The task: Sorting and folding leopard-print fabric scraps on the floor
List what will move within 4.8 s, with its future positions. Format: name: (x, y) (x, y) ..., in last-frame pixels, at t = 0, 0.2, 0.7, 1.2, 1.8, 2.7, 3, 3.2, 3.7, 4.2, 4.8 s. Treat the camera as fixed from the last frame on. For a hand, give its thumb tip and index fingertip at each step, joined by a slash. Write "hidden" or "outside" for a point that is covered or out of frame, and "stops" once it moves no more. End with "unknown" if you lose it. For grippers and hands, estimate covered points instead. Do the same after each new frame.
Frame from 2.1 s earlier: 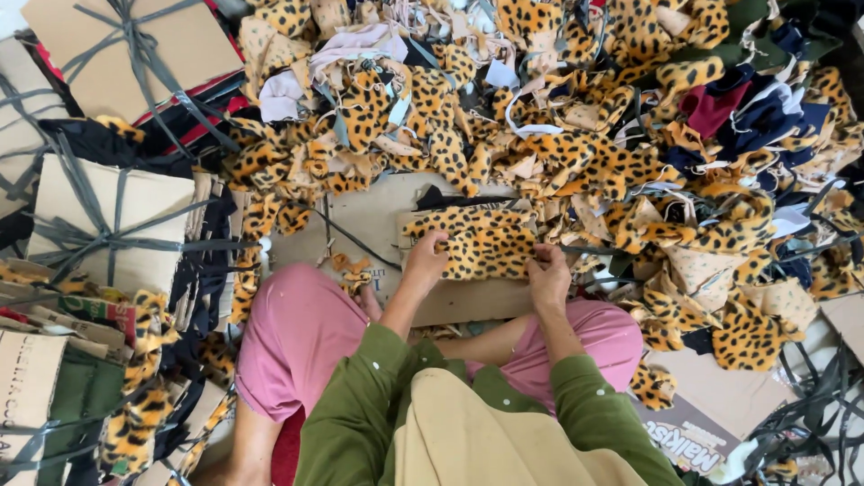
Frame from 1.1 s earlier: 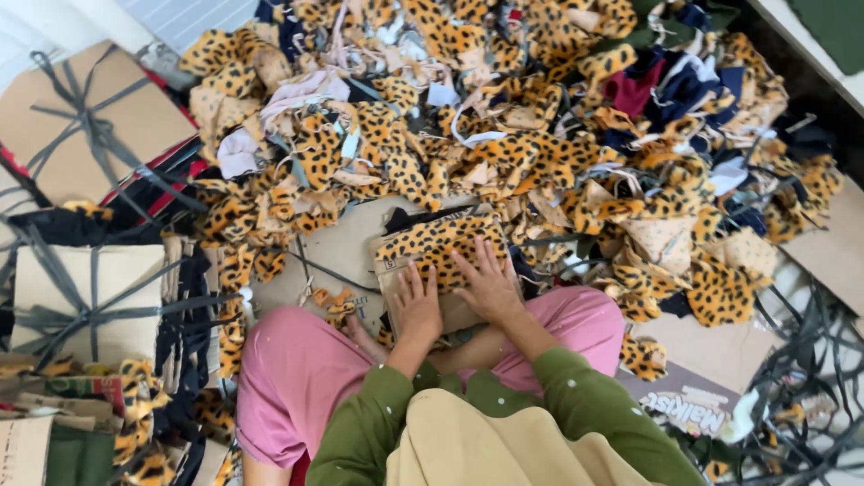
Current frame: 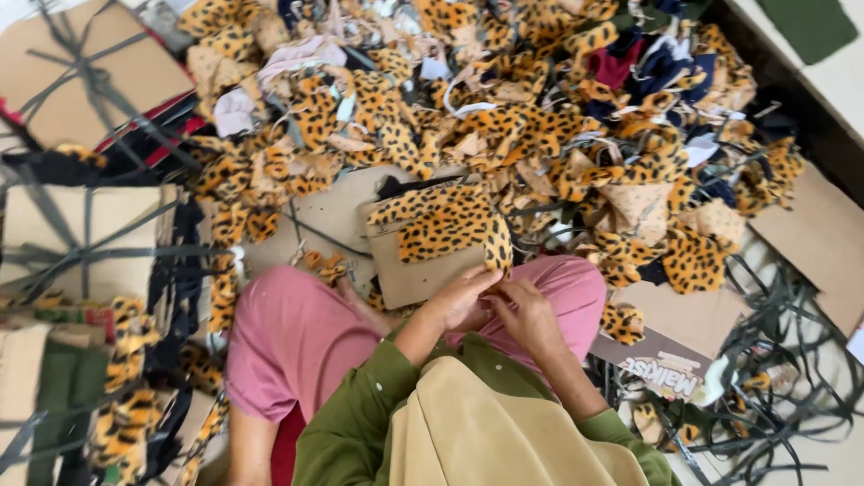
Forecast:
small tapered leopard-print scrap: (497, 247) (473, 291) (453, 257) (426, 243) (395, 244) (383, 235) stops
narrow leopard-print strip: hidden hidden hidden hidden hidden (618, 247) (618, 247) (620, 246) (515, 266) (455, 290) (435, 282)
left hand: (504, 274)/(505, 266) (475, 285)/(477, 273) (446, 286)/(444, 272) (408, 269)/(402, 256) (403, 276)/(387, 269) (576, 293)/(582, 266) (574, 286)/(581, 260) (571, 276)/(568, 246) (498, 271)/(497, 252) (421, 274)/(425, 263) (420, 290)/(424, 265)
right hand: (489, 298)/(492, 286) (509, 246)/(503, 239) (472, 246)/(470, 215) (454, 232)/(445, 223) (380, 207)/(370, 212) (594, 276)/(601, 265) (614, 281)/(625, 276) (622, 263)/(635, 264) (519, 250)/(520, 257) (448, 268)/(456, 268) (423, 260)/(428, 264)

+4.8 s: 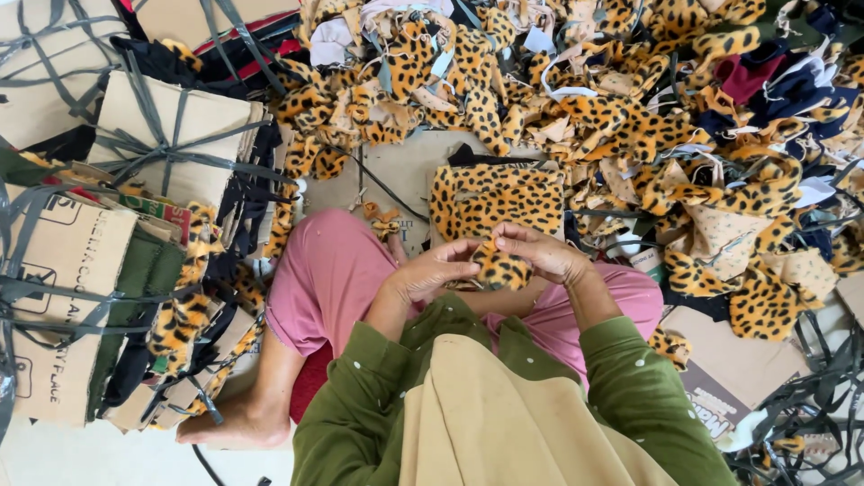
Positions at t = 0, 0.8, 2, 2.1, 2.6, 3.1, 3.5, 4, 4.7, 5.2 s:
left hand: (483, 269)/(490, 245) (488, 270)/(484, 260) (465, 272)/(485, 240) (460, 271)/(484, 239) (465, 263)/(491, 235) (480, 278)/(484, 236) (475, 268)/(479, 220) (473, 267)/(480, 220) (658, 314)/(680, 280) (630, 300)/(636, 274)
right hand: (491, 240)/(493, 244) (544, 256)/(551, 261) (533, 242)/(551, 198) (602, 232)/(623, 204) (625, 350)/(656, 331) (643, 314)/(652, 293) (486, 245)/(493, 205) (492, 234)/(500, 210) (712, 305)/(753, 297) (743, 303)/(750, 301)

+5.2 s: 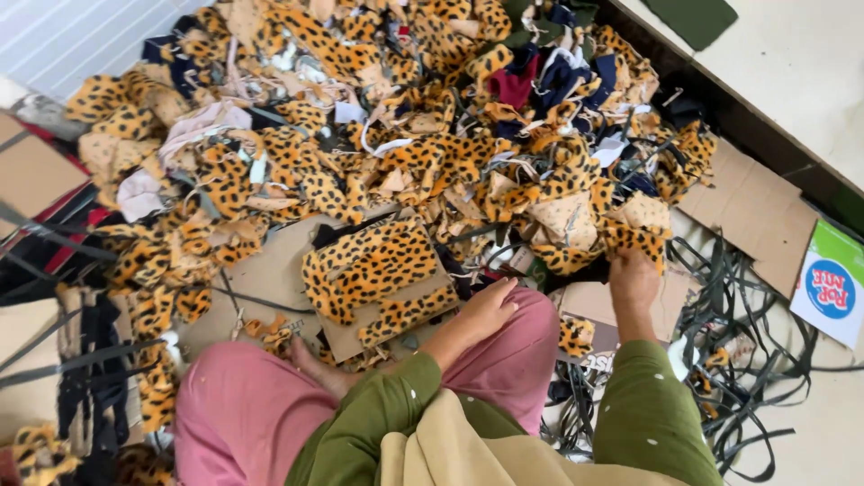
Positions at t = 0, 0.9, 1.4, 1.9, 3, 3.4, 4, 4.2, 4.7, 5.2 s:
broad leopard-print scrap: (635, 243) (430, 367) (428, 348) (391, 328) (395, 293) stops
leopard-print scrap with beige backing: (564, 220) (564, 220) (564, 220) (564, 220) (564, 220) (564, 220) (564, 220) (549, 220) (495, 246) (424, 347)
left hand: (517, 304)/(515, 276) (421, 349)/(428, 333) (418, 369)/(422, 335) (375, 345)/(366, 314) (399, 314)/(385, 279) (399, 312)/(384, 277) (527, 251)/(536, 211) (536, 242)/(528, 210) (503, 251)/(505, 246) (421, 341)/(423, 314)
right hand: (617, 257)/(621, 253) (432, 305)/(424, 304) (427, 283)/(430, 306) (404, 308)/(407, 297) (392, 299)/(387, 266) (388, 298)/(383, 264) (545, 223)/(549, 191) (556, 222)/(562, 223) (476, 290)/(483, 281) (381, 299)/(419, 310)

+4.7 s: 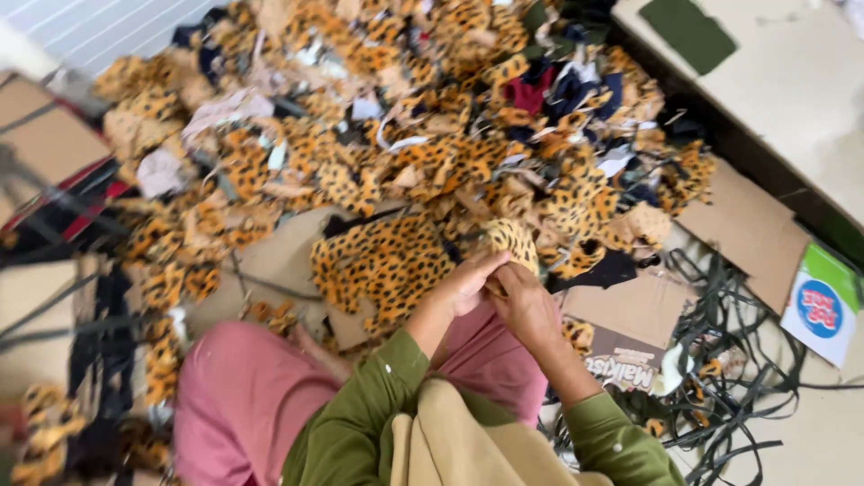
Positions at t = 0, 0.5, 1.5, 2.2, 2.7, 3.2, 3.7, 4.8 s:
leopard-print scrap with beige backing: (505, 246) (430, 341) (370, 309) (339, 297) stops
long leopard-print scrap: (448, 159) (448, 159) (448, 159) (448, 159) (448, 159) (448, 159) (448, 159) (381, 281)
left hand: (512, 252)/(513, 248) (429, 333)/(431, 309) (366, 337)/(364, 334) (342, 318)/(335, 278) (361, 314)/(340, 277) (370, 282)/(363, 232) (415, 205)/(409, 170) (369, 288)/(372, 269)
right hand: (485, 287)/(492, 279) (392, 290)/(425, 306) (340, 279)/(333, 275) (343, 297)/(334, 268) (350, 294)/(341, 267) (387, 232)/(389, 208) (433, 191)/(440, 169) (377, 283)/(391, 266)

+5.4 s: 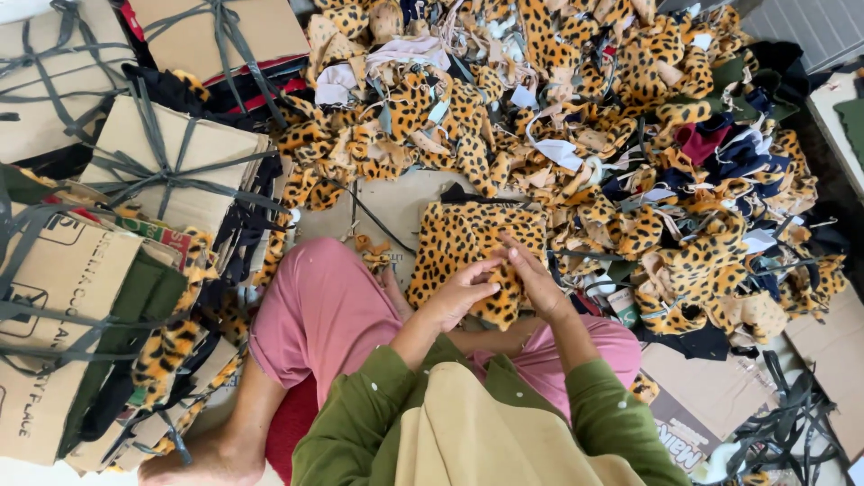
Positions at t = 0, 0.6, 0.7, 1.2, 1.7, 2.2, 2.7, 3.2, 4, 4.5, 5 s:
long leopard-print scrap: (502, 293) (496, 268) (489, 254) (488, 216) (483, 211) (483, 211) (483, 211) (483, 211) (483, 211) (483, 211) hidden
ragged leopard-print scrap: hidden hidden hidden hidden hidden (578, 209) (578, 209) (586, 203) (511, 273) (508, 277) (489, 267)
left hand: (501, 287)/(499, 258) (459, 275)/(462, 265) (454, 257)/(455, 247) (443, 213)/(434, 189) (477, 221)/(472, 199) (481, 227)/(472, 201) (554, 234)/(556, 204) (561, 222)/(551, 193) (502, 244)/(508, 245) (508, 258)/(512, 244) (487, 246)/(494, 231)
right hand: (501, 248)/(493, 245) (532, 267)/(529, 258) (529, 256)/(527, 245) (534, 210)/(536, 205) (488, 231)/(495, 210) (492, 229)/(498, 207) (573, 231)/(576, 210) (586, 212)/(588, 203) (511, 254)/(527, 265) (499, 251)/(507, 264) (504, 246)/(490, 254)

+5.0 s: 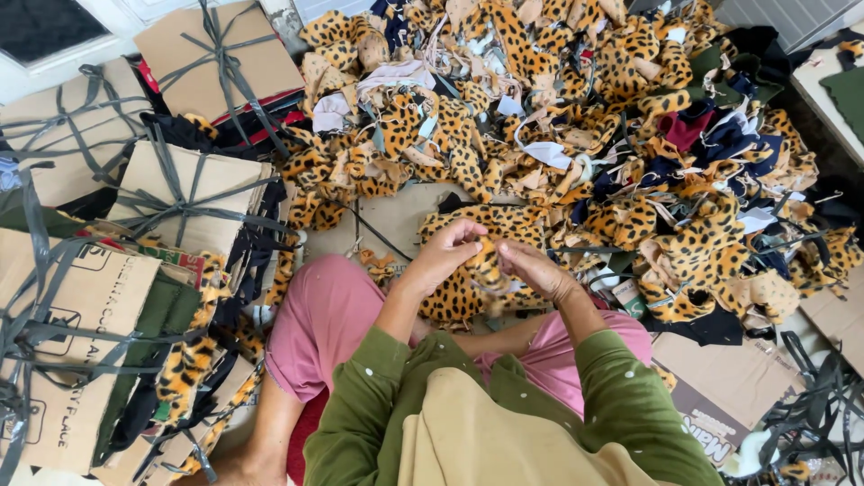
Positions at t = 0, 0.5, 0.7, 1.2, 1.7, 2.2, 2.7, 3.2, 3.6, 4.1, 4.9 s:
ragged leopard-print scrap: (487, 267) (487, 248) (496, 242) (499, 265) (522, 242) (508, 249) (497, 253) stops
small white fabric strip: hidden hidden hidden (410, 271) (410, 271) (410, 271) (410, 271) (410, 271) (410, 271) (410, 271) (443, 274)
left hand: (481, 245)/(487, 231) (484, 236)/(489, 219) (485, 228)/(489, 209) (472, 235)/(471, 222) (509, 210)/(506, 197) (488, 227)/(479, 214) (505, 231)/(496, 217) (498, 232)/(486, 212) (450, 248)/(433, 230) (399, 259)/(391, 248) (399, 249)/(397, 238)
right hand: (501, 246)/(489, 256) (486, 259)/(492, 260) (494, 263)/(491, 251) (518, 289)/(515, 275) (538, 246)/(550, 238) (522, 267)/(534, 249) (494, 251)/(501, 224) (497, 247)/(496, 226) (503, 283)/(506, 277) (437, 301)/(441, 296) (442, 283)/(447, 277)

